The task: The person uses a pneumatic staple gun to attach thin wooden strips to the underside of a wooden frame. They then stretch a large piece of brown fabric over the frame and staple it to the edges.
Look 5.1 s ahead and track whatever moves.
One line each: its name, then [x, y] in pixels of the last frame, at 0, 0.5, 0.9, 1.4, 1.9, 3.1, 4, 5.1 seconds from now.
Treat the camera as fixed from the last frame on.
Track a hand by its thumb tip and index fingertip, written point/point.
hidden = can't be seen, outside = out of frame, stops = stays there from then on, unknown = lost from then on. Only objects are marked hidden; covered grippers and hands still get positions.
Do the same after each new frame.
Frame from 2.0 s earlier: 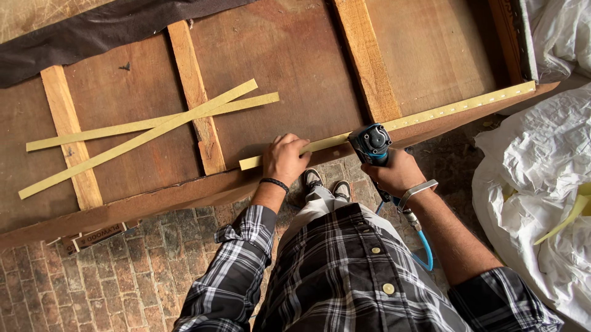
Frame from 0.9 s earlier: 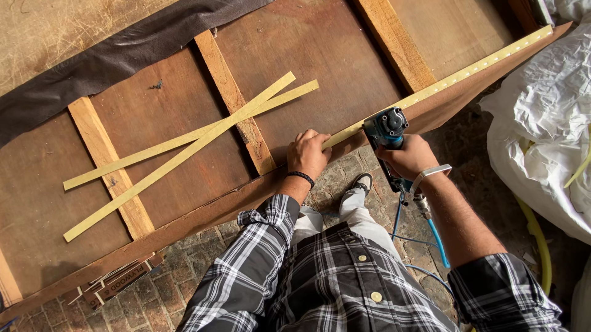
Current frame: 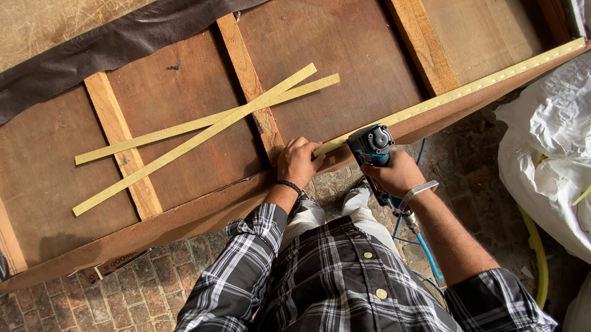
blue and black pneumatic staple gun: [374, 152] [363, 152] [354, 150] [350, 158] [366, 145] [369, 176] [375, 174] [400, 157]
thin yellow strip: [196, 140] [196, 140] [196, 140] [196, 140] [196, 140] [215, 151] [208, 178] [206, 198]
left hand: [324, 156]/[320, 146] [324, 156]/[322, 144] [314, 159]/[325, 143] [310, 147]/[325, 140] [309, 147]/[322, 140] [297, 122]/[295, 106] [312, 148]/[311, 133] [310, 175]/[306, 162]
right hand: [366, 168]/[378, 173] [353, 172]/[367, 177] [346, 172]/[359, 180] [342, 178]/[355, 179] [355, 164]/[368, 172] [358, 195]/[369, 194] [372, 194]/[383, 197] [389, 177]/[392, 178]

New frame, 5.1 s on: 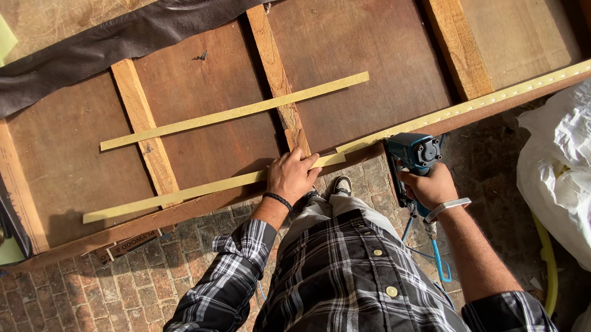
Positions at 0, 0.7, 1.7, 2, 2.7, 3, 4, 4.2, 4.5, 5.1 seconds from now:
blue and black pneumatic staple gun: [414, 158] [381, 163] [339, 166] [337, 163] [313, 174] [293, 181] [281, 179] [272, 187] [255, 187] [226, 202]
thin yellow strip: [215, 187] [206, 192] [190, 194] [191, 194] [184, 197] [178, 198] [206, 188] [188, 197] [178, 198] [163, 199]
left hand: [320, 170]/[316, 156] [312, 164]/[305, 153] [310, 160]/[305, 155] [287, 175]/[285, 158] [278, 173]/[277, 162] [253, 189]/[253, 169] [232, 189]/[232, 175] [230, 188]/[228, 176] [217, 191]/[219, 179] [201, 189]/[203, 181]
right hand: [401, 177]/[403, 178] [372, 181]/[383, 190] [332, 184]/[343, 193] [330, 184]/[339, 193] [304, 194]/[314, 201] [285, 200]/[298, 207] [270, 202]/[287, 200] [262, 212]/[276, 193] [247, 208]/[260, 216] [219, 219]/[228, 228]

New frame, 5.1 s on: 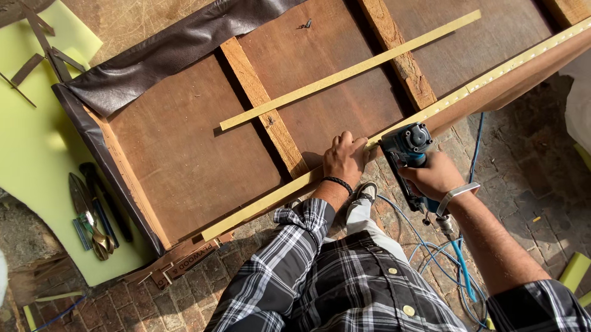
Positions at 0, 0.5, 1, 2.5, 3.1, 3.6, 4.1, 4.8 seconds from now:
blue and black pneumatic staple gun: [407, 150] [399, 148] [382, 156] [358, 164] [349, 169] [325, 172] [323, 173] [326, 185]
thin yellow strip: [336, 162] [331, 160] [329, 161] [341, 151] [343, 148] [337, 150] [325, 156] [319, 161]
left hand: [366, 147]/[360, 143] [346, 158]/[343, 149] [334, 164]/[333, 153] [325, 166]/[324, 156] [310, 172]/[311, 159] [263, 200]/[257, 188] [262, 195]/[256, 186] [258, 201]/[257, 186]
right hand: [402, 170]/[412, 177] [392, 168]/[404, 176] [377, 178]/[388, 185] [356, 186]/[366, 185] [346, 192]/[357, 193] [328, 194]/[335, 183] [327, 196]/[333, 189] [317, 205]/[325, 210]

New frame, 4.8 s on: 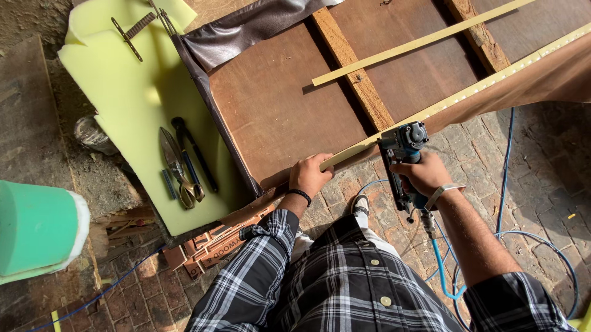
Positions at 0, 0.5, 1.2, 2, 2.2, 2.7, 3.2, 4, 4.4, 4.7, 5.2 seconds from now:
blue and black pneumatic staple gun: [404, 150] [393, 150] [373, 159] [365, 162] [357, 166] [350, 170] [347, 174] [425, 117] [403, 92] [391, 92] [366, 88]
thin yellow strip: [403, 124] [398, 123] [393, 124] [395, 125] [394, 125] [396, 120] [355, 144] stops
thin yellow strip: [427, 40] [427, 40] [427, 40] [427, 40] [427, 40] [427, 40] [427, 40] [427, 40] [427, 40] [427, 40] [391, 46]
left hand: [330, 167]/[329, 154] [331, 166]/[329, 154] [330, 163]/[329, 152] [316, 174]/[313, 163] [316, 173]/[314, 163] [311, 170]/[315, 163] [302, 163]/[313, 153] [319, 154]/[313, 158] [294, 160]/[291, 161] [281, 142]/[281, 140] [347, 74]/[357, 50]
right hand: [394, 169]/[401, 175] [389, 168]/[397, 173] [370, 178]/[379, 178] [358, 183]/[367, 185] [353, 187]/[362, 186] [346, 192]/[356, 190] [345, 196]/[355, 193] [413, 139]/[421, 133] [404, 115]/[407, 104] [394, 114]/[398, 101] [369, 109]/[376, 103]

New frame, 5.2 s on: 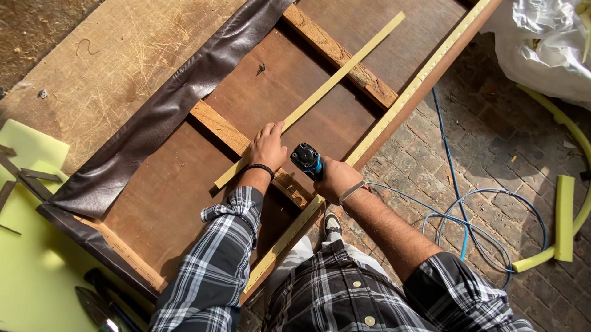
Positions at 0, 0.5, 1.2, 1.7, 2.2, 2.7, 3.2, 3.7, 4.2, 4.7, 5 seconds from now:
blue and black pneumatic staple gun: [308, 161] [312, 162] [314, 156] [316, 158] [326, 171] [302, 158] [308, 157] [316, 252] [302, 296] [299, 291] [296, 292]
thin yellow strip: [312, 100] [252, 144] [258, 166] [260, 173] [257, 176] [39, 239] outside outside outside outside outside
left hand: [283, 147]/[282, 121] [254, 154]/[248, 134] [286, 158]/[283, 139] [332, 126]/[335, 118] [343, 131]/[345, 123] [217, 116]/[206, 113] [216, 297]/[208, 285] [260, 294]/[255, 290] [266, 294]/[260, 285] [270, 293]/[264, 293] [262, 303]/[258, 296]
right hand: [321, 183]/[324, 171] [322, 184]/[322, 170] [326, 179]/[325, 170] [330, 179]/[329, 171] [327, 183]/[330, 176] [315, 178]/[316, 165] [320, 177]/[325, 173] [314, 272]/[319, 262] [303, 319]/[313, 316] [304, 315]/[315, 311] [302, 316]/[313, 310]

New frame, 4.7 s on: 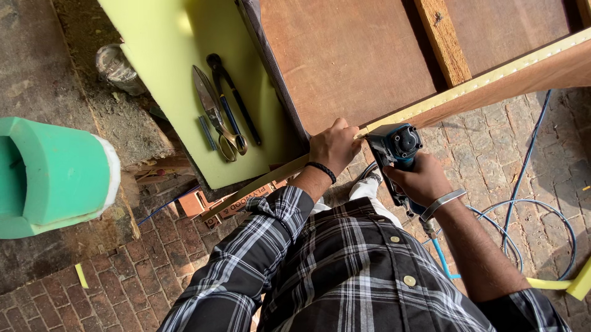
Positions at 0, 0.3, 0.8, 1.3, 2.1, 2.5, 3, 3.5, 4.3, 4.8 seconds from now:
blue and black pneumatic staple gun: [396, 150] [394, 149] [391, 150] [384, 152] [367, 161] [362, 166] [380, 170] [379, 160] [367, 163] [365, 163]
left hand: [364, 139]/[352, 139] [346, 146]/[343, 140] [336, 148]/[330, 150] [328, 155]/[326, 148] [321, 153]/[329, 142] [323, 154]/[317, 152] [323, 155]/[313, 153] [319, 156]/[311, 162] stops
right hand: [388, 172]/[397, 175] [387, 171]/[397, 173] [386, 171]/[395, 176] [375, 176]/[385, 183] [361, 184]/[374, 189] [357, 190]/[368, 198] [374, 196]/[389, 198] [377, 186]/[388, 183] [379, 173]/[376, 159] [384, 164]/[373, 153]

